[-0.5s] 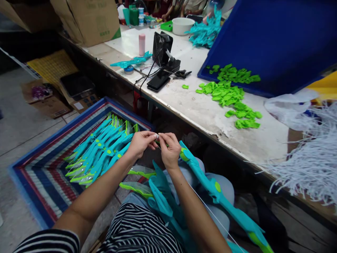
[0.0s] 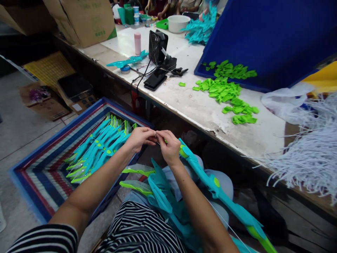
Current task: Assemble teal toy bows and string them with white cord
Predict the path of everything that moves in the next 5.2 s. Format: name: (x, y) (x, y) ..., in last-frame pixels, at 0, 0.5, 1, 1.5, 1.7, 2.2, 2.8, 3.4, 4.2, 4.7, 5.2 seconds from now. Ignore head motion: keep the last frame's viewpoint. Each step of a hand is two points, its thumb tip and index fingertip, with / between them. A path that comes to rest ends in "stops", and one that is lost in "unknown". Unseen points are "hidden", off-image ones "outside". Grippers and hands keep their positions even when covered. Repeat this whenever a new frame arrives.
teal toy bow with green tips: (214, 185) (216, 188) (225, 188) (210, 187) (209, 189) (229, 197) (227, 189) (222, 189) (230, 194) (107, 148) (117, 154)
white cord: (221, 218) (167, 161) (205, 197) (203, 222) (207, 239) (258, 201) (229, 163) (223, 163) (236, 175) (108, 116) hidden
small green plastic cap: hidden hidden hidden hidden hidden (248, 142) (230, 190) (214, 188) (215, 191) hidden hidden
left hand: (158, 132)/(156, 135) (159, 139)/(158, 140) (176, 169)/(181, 168) (183, 186)/(198, 192) (183, 177)/(197, 186) (212, 192)/(202, 185) (213, 175)/(213, 172) (217, 184)/(213, 179) (206, 179)/(220, 179) (102, 150)/(100, 138) (119, 153)/(115, 148)
right hand: (159, 134)/(154, 133) (162, 137)/(159, 140) (238, 128)/(234, 128) (244, 122)/(242, 121) (258, 129)/(252, 129) (244, 141)/(244, 141) (229, 194)/(226, 186) (212, 191)/(212, 186) (214, 196)/(226, 185) (188, 212)/(191, 193) (193, 208)/(193, 189)

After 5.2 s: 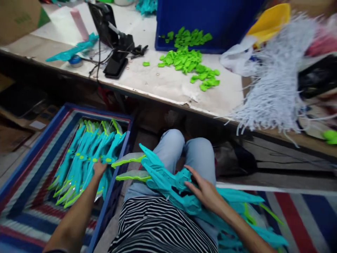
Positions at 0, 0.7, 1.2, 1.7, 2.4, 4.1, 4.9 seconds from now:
teal toy bow with green tips: (103, 160) (112, 161) stops
teal toy bow with green tips: (183, 182) (193, 157) (196, 148) (193, 151) (192, 151) (192, 147) (197, 146)
small green plastic cap: hidden (208, 85) (214, 101) (209, 97) (208, 115) hidden hidden
small green plastic cap: hidden hidden hidden hidden (221, 91) hidden (200, 146)
left hand: (106, 158)/(101, 154) (200, 158)/(202, 143) (201, 155)/(199, 137) (198, 156)/(196, 139) (192, 143)/(195, 140) (190, 152)/(192, 145) (210, 135)/(192, 143)
right hand: (188, 178)/(184, 162) (207, 88)/(206, 87) (214, 100)/(213, 97) (209, 96)/(209, 94) (207, 120)/(205, 112) unknown

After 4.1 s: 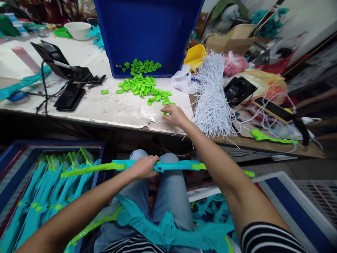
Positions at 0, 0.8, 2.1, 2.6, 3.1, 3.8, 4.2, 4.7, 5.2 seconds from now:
teal toy bow with green tips: (167, 229) (167, 229) (169, 232) (158, 215) (158, 213) (155, 216) (153, 211) (160, 203) (158, 201)
small green plastic cap: (176, 114) (176, 114) (175, 115) (168, 126) (166, 144) (155, 209) (154, 207) hidden hidden
small green plastic cap: hidden (172, 106) (172, 106) (172, 106) (172, 106) (172, 106) (172, 106) (171, 105) (171, 121)
left hand: (156, 173)/(158, 164) (168, 154)/(157, 162) (158, 214)/(160, 200) (153, 218)/(153, 198) (159, 202)/(158, 199) (159, 206)/(157, 203) (156, 203)/(157, 194) (153, 213)/(160, 192) (158, 204)/(157, 198)

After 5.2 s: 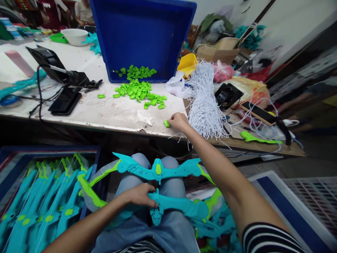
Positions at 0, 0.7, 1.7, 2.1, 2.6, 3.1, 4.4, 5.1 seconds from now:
teal toy bow with green tips: (156, 204) (154, 212) (153, 205) (152, 204) (152, 212) (155, 212) (155, 212) (161, 224)
white cord: hidden hidden hidden hidden hidden (209, 154) (240, 170) (238, 188)
white cord: hidden hidden hidden hidden hidden (211, 149) (239, 165) (233, 191)
small green plastic cap: (158, 169) (158, 169) (158, 169) (158, 169) (158, 169) hidden (162, 174) (156, 172)
small green plastic cap: (167, 124) (155, 211) (152, 215) (153, 201) (153, 212) (160, 215) hidden (147, 211)
left hand: (156, 208)/(154, 201) (158, 198)/(151, 203) (156, 210)/(154, 202) (144, 214)/(161, 210) (148, 206)/(156, 199) (195, 157)/(195, 158) (235, 206)/(239, 212) outside
right hand: (169, 121)/(168, 123) (158, 215)/(154, 209) (150, 217)/(152, 191) (196, 153)/(191, 152) (197, 127)/(193, 127) (223, 144)/(216, 143) (263, 203)/(256, 203) unknown

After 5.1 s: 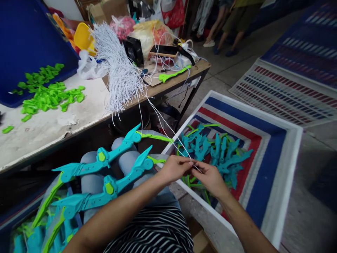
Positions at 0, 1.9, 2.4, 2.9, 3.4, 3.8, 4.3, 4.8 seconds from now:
teal toy bow with green tips: (110, 190) (109, 190) (112, 207) (108, 203) stops
white cord: (161, 123) hidden (195, 141) (183, 134) (177, 136) (161, 149) (127, 166) (103, 181)
white cord: (168, 126) hidden (157, 194) stops
small green plastic cap: (102, 157) (102, 157) (102, 157) (102, 157) (101, 156) (95, 158) (100, 155) (106, 152)
small green plastic cap: (110, 188) (108, 189) hidden hidden hidden hidden (107, 200) (107, 200)

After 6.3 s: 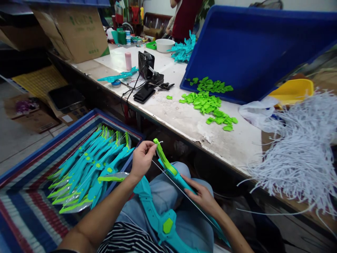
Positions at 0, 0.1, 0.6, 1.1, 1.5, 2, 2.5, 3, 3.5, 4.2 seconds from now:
teal toy bow with green tips: (194, 195) (193, 195) (195, 207) (186, 205) (186, 211) (180, 213) (157, 185) (157, 169) (181, 213) (181, 213)
white cord: (187, 197) (186, 196) (180, 199) (167, 140) (179, 203) (154, 143) (158, 143) (163, 149) (141, 165) (158, 192)
white cord: hidden hidden hidden hidden hidden hidden hidden hidden (132, 208) (140, 209)
left hand: (157, 144)/(155, 144) (159, 144)/(156, 140) (156, 148)/(154, 147) (154, 151)/(160, 153) (144, 143)/(146, 145) (153, 143)/(152, 146) (155, 147)/(157, 147) (157, 151)/(160, 152) (115, 181)/(117, 179) (122, 197)/(122, 203)
right hand: (184, 189)/(179, 175) (184, 189)/(179, 176) (159, 146)/(157, 148) unknown

